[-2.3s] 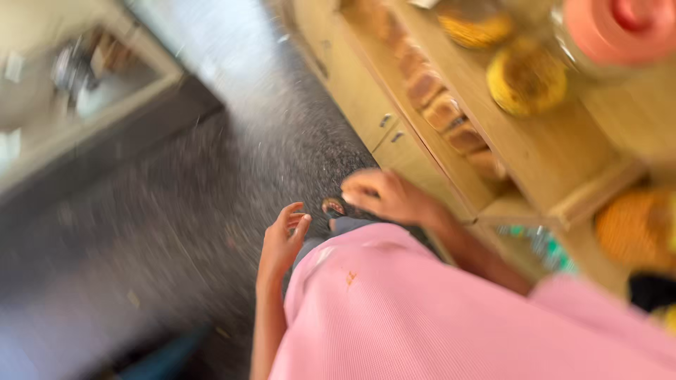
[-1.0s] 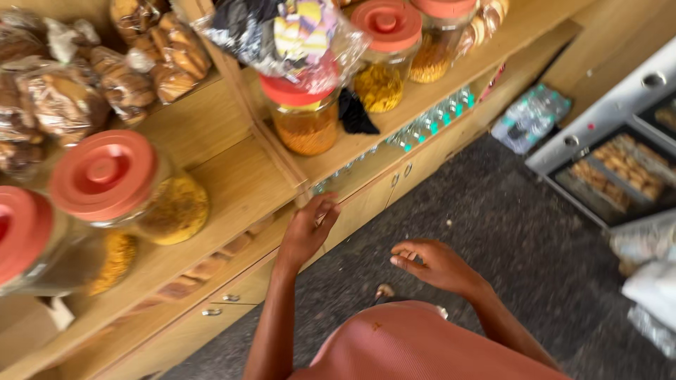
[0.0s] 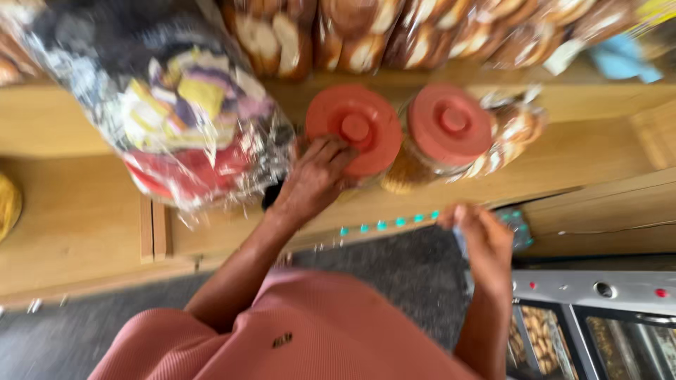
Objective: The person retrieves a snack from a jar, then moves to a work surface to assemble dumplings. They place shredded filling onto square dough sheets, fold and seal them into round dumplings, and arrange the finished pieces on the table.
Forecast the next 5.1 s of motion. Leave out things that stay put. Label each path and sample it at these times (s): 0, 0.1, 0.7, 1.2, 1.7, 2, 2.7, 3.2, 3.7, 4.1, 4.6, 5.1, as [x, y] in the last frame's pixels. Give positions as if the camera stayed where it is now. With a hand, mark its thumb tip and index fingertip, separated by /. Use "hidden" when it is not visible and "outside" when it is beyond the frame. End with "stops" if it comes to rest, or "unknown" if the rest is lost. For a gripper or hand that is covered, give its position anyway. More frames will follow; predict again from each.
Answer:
red plastic jar lid: [354, 129] [356, 126] [382, 125] [292, 282] [269, 267] [279, 273] [305, 264] [304, 223] [352, 116] [365, 125] [356, 126] [354, 129]
yellow banana chips: hidden hidden hidden hidden hidden hidden hidden [342, 131] [400, 115] [466, 148] [467, 163] [456, 172]
left hand: [354, 187]/[355, 149] [355, 185]/[353, 148] [372, 144]/[345, 130] [280, 267]/[266, 264] [267, 269]/[256, 261] [277, 276]/[264, 265] [311, 269]/[292, 257] [302, 243]/[275, 244] [373, 137]/[356, 128] [403, 173]/[408, 148] [420, 163]/[412, 141] [450, 181]/[443, 172]
right hand: [459, 213]/[449, 212] [460, 184]/[451, 183] [431, 120]/[420, 116] [352, 163]/[335, 149] [352, 179]/[340, 177] [352, 175]/[341, 174] [348, 171]/[337, 172] [356, 131]/[343, 122] [411, 126]/[408, 114] [477, 160]/[472, 148] [475, 174]/[480, 162] [462, 184]/[460, 170]

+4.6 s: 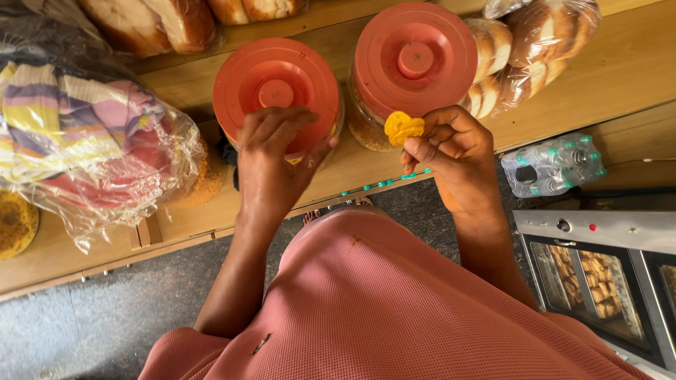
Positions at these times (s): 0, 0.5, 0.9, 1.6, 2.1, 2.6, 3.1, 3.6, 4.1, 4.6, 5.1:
yellow banana chips: [404, 128] [383, 145] [404, 144] [352, 187] [140, 368] outside outside outside outside outside outside
left hand: [332, 140]/[313, 114] [366, 161]/[362, 149] [372, 173]/[366, 171] [377, 249]/[362, 234] outside outside outside outside outside outside outside
right hand: [415, 142]/[422, 125] [396, 158]/[395, 139] [412, 154]/[415, 133] [365, 195]/[364, 175] [161, 363]/[156, 348] outside outside outside outside outside outside

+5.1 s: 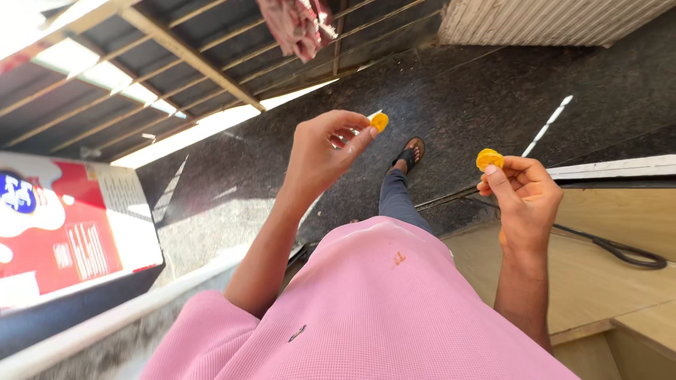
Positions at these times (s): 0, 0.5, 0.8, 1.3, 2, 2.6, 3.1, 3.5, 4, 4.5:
yellow banana chips: [489, 159] outside outside outside outside outside outside outside outside outside
round yellow banana chip: [378, 121] outside outside outside outside hidden hidden hidden hidden hidden
left hand: [368, 131]/[363, 123] outside outside outside outside unknown
right hand: [490, 166]/[495, 158] outside outside outside outside outside outside outside outside outside

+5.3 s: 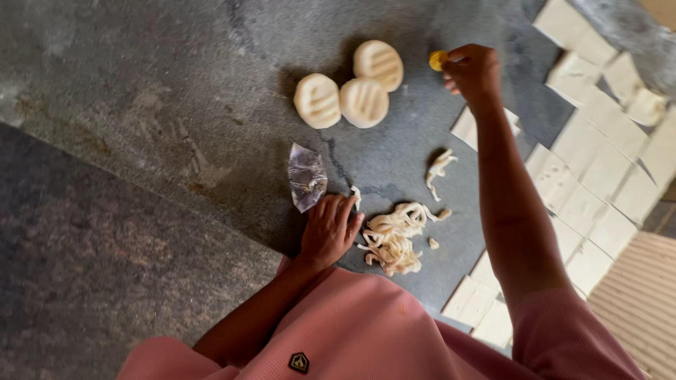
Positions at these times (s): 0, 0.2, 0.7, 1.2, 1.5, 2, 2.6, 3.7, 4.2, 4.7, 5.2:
square dough sheet: [477, 126] [477, 126] [477, 126] [477, 126] [477, 126] [485, 125] [472, 150] [467, 235] [393, 248] [413, 247] [415, 246]
square dough sheet: [547, 174] [547, 174] [547, 174] [547, 174] [547, 174] [547, 174] [547, 174] [529, 160] [591, 184] [423, 269] [411, 273]
left hand: [362, 218]/[353, 198] [363, 221]/[354, 199] [413, 253]/[409, 228] [538, 255]/[539, 240] [448, 226]/[429, 197] [470, 195]/[459, 178] [462, 178]/[461, 170] [476, 232]/[476, 219] [387, 242]/[397, 231] [399, 251]/[414, 240] [419, 281]/[412, 255]
right hand: [445, 65]/[448, 61] [452, 85]/[464, 69] [528, 280]/[527, 268] [507, 325]/[545, 298] [522, 185]/[538, 174] [500, 135]/[513, 130] [472, 197]/[478, 176] [529, 171]/[559, 174] [601, 207]/[607, 190] [459, 304]/[455, 293] [482, 301]/[475, 285]

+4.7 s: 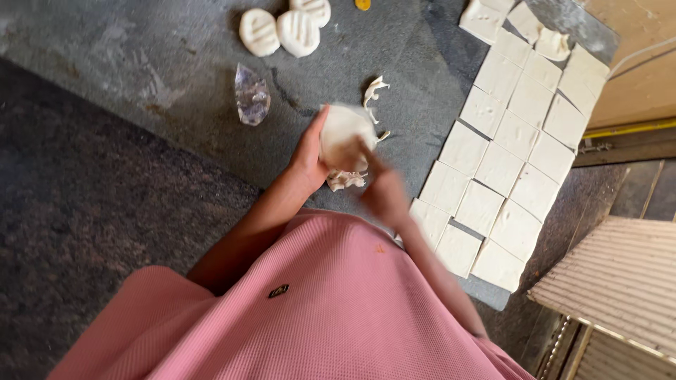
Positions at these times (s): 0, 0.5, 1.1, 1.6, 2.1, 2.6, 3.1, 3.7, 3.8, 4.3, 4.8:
square dough sheet: [340, 125] [335, 110] [277, 84] [302, 97] [295, 142] [295, 142] [295, 142] [288, 134] [291, 135] [296, 134] [318, 135]
square dough sheet: [348, 138] [337, 141] [279, 99] [302, 97] [298, 142] [298, 142] [298, 142] [289, 135] [292, 136] [296, 135] [319, 135]
clump of shredded dough strips: [346, 179] [346, 179] [346, 179] [383, 170] [383, 166] [418, 188] [327, 137] [293, 135] [296, 138] [301, 131] [322, 117]
left hand: [323, 118]/[341, 120] [340, 139]/[336, 124] [276, 77]/[280, 75] [303, 121]/[300, 109] [361, 179]/[376, 132] [389, 129]/[379, 125] [276, 104]/[267, 91] [262, 140]/[254, 126] [264, 142]/[254, 122] [284, 134]/[264, 119] [301, 123]/[295, 104]
right hand: [384, 168]/[374, 149] [392, 140]/[388, 136] [359, 157]/[367, 128] [379, 176]/[381, 160] [382, 173]/[389, 160] [438, 194]/[443, 181] [328, 146]/[325, 119] [283, 144]/[272, 137] [282, 145]/[270, 136] [279, 171]/[276, 139] [339, 125]/[332, 119]

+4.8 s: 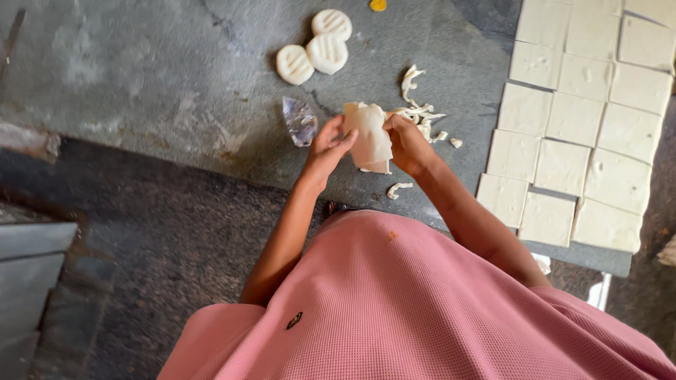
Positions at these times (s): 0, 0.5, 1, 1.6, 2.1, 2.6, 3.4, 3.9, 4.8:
square dough sheet: [369, 138] [417, 135] [423, 84] [468, 73] [461, 83] [467, 80] [464, 67] [422, 109] [347, 108]
square dough sheet: [369, 138] [416, 135] [422, 84] [468, 72] [461, 83] [466, 79] [463, 67] [421, 109] [346, 108]
clump of shredded dough strips: [368, 121] hidden hidden [470, 61] [460, 74] [470, 78] [472, 62] [433, 91] [344, 98]
left hand: [351, 131]/[341, 116] [411, 98]/[414, 97] [411, 62]/[444, 32] [407, 10]/outside [418, 35]/outside [421, 58]/outside [498, 124]/[458, 9] [438, 126]/[418, 67] [372, 98]/[359, 90]
right hand: [385, 123]/[377, 120] [441, 86]/[422, 99] [457, 54]/[443, 36] [496, 74]/[490, 41] [482, 71]/[468, 62] [487, 63]/[491, 42] [509, 33]/[479, 25] [423, 107]/[415, 70] [522, 192]/[478, 176]

